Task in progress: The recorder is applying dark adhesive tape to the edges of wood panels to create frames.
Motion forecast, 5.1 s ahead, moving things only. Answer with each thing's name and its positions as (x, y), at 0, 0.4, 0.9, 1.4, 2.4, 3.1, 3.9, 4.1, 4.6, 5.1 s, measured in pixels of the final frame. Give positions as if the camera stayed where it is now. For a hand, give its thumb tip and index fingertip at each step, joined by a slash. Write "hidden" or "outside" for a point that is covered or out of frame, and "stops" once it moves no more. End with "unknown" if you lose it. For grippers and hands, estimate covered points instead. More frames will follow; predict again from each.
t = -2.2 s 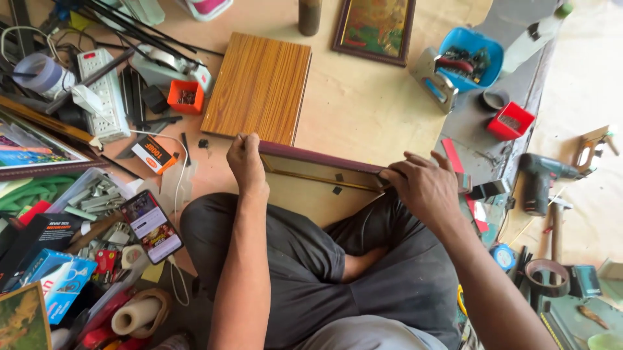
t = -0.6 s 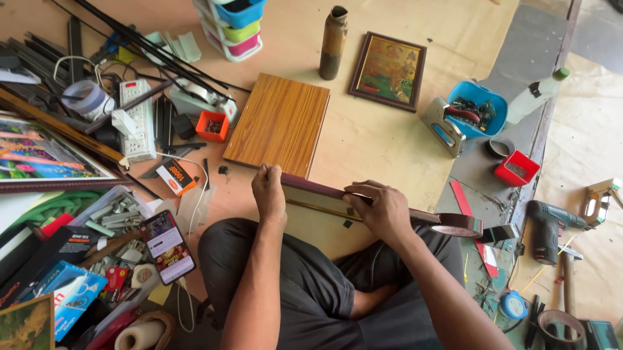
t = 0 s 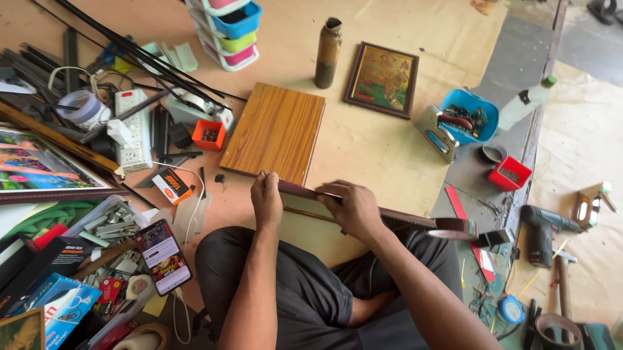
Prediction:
picture frame with maroon taped edges: (321, 207) (320, 209) (326, 213) (329, 211) (344, 207) (336, 203) (341, 207) (340, 204) (342, 205) (378, 202)
maroon tape roll: (454, 229) (454, 229) (454, 229) (454, 229) (454, 229) (454, 229) (449, 220) (449, 218) (453, 220) (391, 144)
left hand: (272, 173)/(273, 186) (273, 175)/(276, 188) (270, 176)/(281, 177) (265, 174)/(274, 159) (268, 170)/(284, 167) (262, 167)/(277, 173) (258, 166)/(266, 171) (269, 160)/(264, 157) (395, 215)/(385, 197) (347, 180)/(338, 173)
right hand: (321, 197)/(321, 191) (313, 199)/(315, 193) (300, 196)/(301, 190) (290, 192)/(292, 186) (281, 185)/(282, 179) (350, 197)/(349, 181) (411, 218)/(427, 205) (417, 216)/(430, 205) (423, 221)/(436, 205) (402, 164)/(404, 158)

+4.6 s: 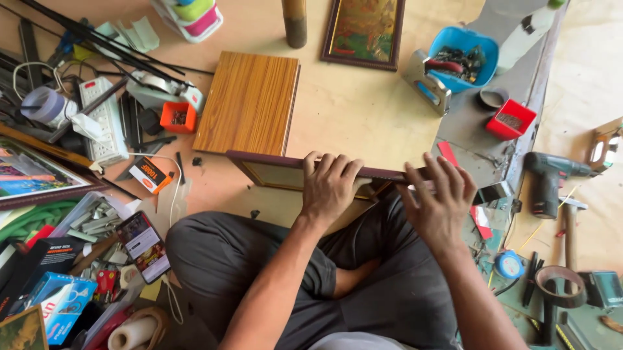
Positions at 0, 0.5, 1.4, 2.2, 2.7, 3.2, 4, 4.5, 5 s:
picture frame with maroon taped edges: (316, 175) (343, 171) (340, 187) (332, 189) (334, 186) (328, 188) (330, 182) (325, 181) (341, 187)
maroon tape roll: (433, 179) (337, 111) (267, 156) (261, 160) (265, 158) (265, 186) hidden hidden hidden
left hand: (372, 180)/(360, 161) (312, 150)/(303, 143) (284, 155)/(262, 146) (279, 157)/(255, 146) (282, 154)/(260, 146) (259, 164)/(262, 154) (272, 163)/(268, 154) (269, 158)/(268, 141) (321, 184)/(307, 158)
right hand: (403, 183)/(413, 164) (358, 128)/(361, 121) (408, 182)/(425, 157) (352, 176)/(350, 170) (373, 162)/(359, 159) (307, 166)/(286, 150) (396, 189)/(356, 173) (395, 190)/(356, 173) (418, 192)/(393, 178)

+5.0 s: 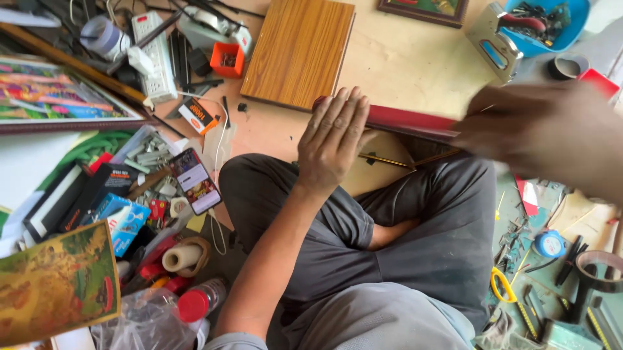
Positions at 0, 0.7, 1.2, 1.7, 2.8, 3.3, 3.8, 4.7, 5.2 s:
picture frame with maroon taped edges: (399, 134) (411, 130) (419, 125) (408, 118) (404, 124) (395, 123) (391, 123) (385, 117) (381, 117)
left hand: (377, 130)/(367, 98) (376, 126)/(372, 103) (418, 134)/(421, 104) (482, 142)/(517, 116) (327, 91)/(330, 92) (338, 78)/(327, 99) stops
right hand: (488, 145)/(461, 127) (507, 158)/(510, 143) (508, 149)/(516, 135) (491, 139)/(524, 112) (495, 132)/(500, 123) (474, 135)/(481, 127) (465, 129)/(475, 119) (413, 113)/(419, 106) (395, 110)/(397, 98)

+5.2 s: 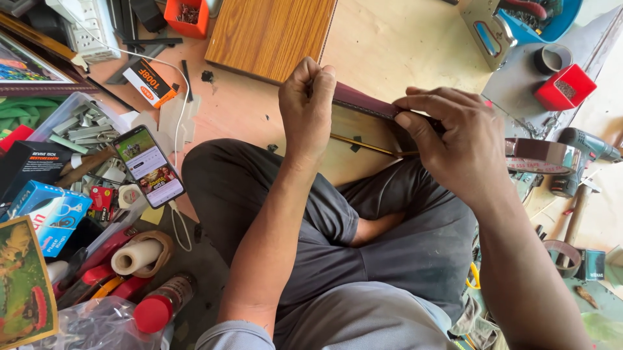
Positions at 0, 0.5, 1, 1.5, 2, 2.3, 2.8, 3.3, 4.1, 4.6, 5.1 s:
picture frame with maroon taped edges: (380, 122) (379, 123) (388, 122) (396, 123) (392, 118) (391, 122) (388, 121) (392, 122) (388, 128) (386, 129) (367, 123)
yellow-handled scissors: (473, 277) (473, 277) (473, 277) (473, 277) (473, 277) (473, 277) (473, 277) (473, 277) (473, 277) (478, 258) (611, 331)
left hand: (329, 68)/(318, 97) (331, 70)/(320, 98) (329, 68)/(327, 90) (323, 72)/(339, 52) (319, 69)/(343, 50) (316, 72)/(347, 55) (318, 74)/(332, 45) (312, 60)/(328, 79) (315, 96)/(323, 94) (324, 88)/(318, 100) (306, 79)/(301, 76)
right hand: (399, 117)/(401, 102) (384, 113)/(385, 99) (370, 109)/(368, 94) (349, 104)/(346, 88) (338, 96)/(332, 76) (337, 99)/(335, 79) (335, 95)/(332, 79) (369, 98)/(376, 70) (515, 196)/(562, 191) (500, 301)/(518, 277) (611, 347)/(603, 344)

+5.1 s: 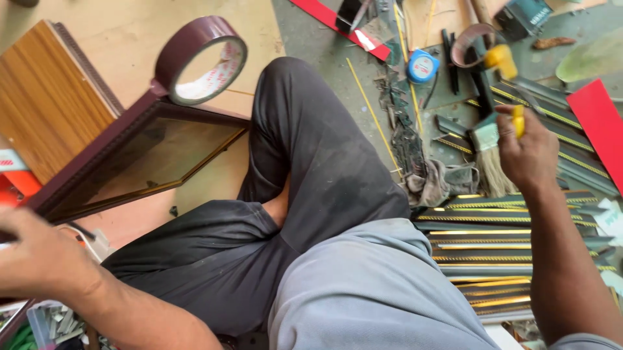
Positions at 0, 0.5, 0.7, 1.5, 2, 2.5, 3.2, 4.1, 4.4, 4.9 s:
picture frame with maroon taped edges: (136, 160) (156, 152) (154, 154) (129, 166) (86, 194) (130, 162) (178, 126) (181, 123) (137, 141) (137, 141)
maroon tape roll: (201, 61) (201, 61) (201, 61) (201, 61) (201, 61) (201, 61) (201, 61) (201, 61) (204, 61) (207, 20)
yellow-handled scissors: (511, 87) (425, 103) (406, 94) stops
small white utility knife: hidden hidden hidden hidden hidden hidden hidden (432, 167) (368, 121) (214, 92)
grey cloth rag: (440, 182) (440, 182) (440, 182) (440, 182) hidden hidden (417, 171) (443, 239) stops
thin yellow strip: (374, 117) (374, 117) (374, 117) (287, 20) (320, 41) stops
left hand: (8, 221)/(7, 219) (144, 146)/(116, 131) (149, 134)/(117, 123) (166, 135)/(122, 139) (183, 147)/(145, 157) unknown
right hand: (503, 114)/(502, 112) (433, 125)/(447, 113) (377, 167)/(369, 137) (294, 107)/(274, 80) (288, 97)/(271, 78) (319, 99)/(308, 81) (431, 173)/(428, 156) (442, 174)/(442, 161) (372, 134)/(376, 130) (226, 106)/(225, 96)

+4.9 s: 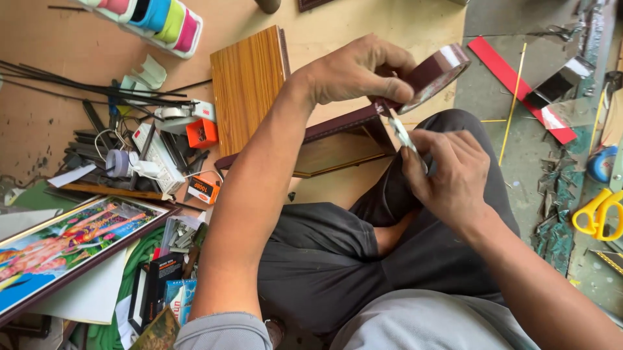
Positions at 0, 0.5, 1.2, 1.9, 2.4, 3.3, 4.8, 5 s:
picture frame with maroon taped edges: (331, 144) (331, 144) (331, 144) (331, 144) (361, 153) (362, 160) (324, 140) (308, 152)
maroon tape roll: (431, 78) (427, 73) (430, 45) (611, 168) outside outside stops
small white utility knife: (403, 134) (391, 128) (461, 106) outside outside outside hidden outside
left hand: (412, 96)/(422, 87) (414, 97)/(421, 85) (423, 77)/(414, 71) (358, 162)/(382, 103) (367, 139)/(381, 111) (370, 136)/(377, 129) (246, 152)/(247, 145) (240, 134)/(245, 128)
right hand: (407, 148)/(412, 141) (400, 137)/(404, 131) (453, 126)/(461, 125) outside outside outside unknown

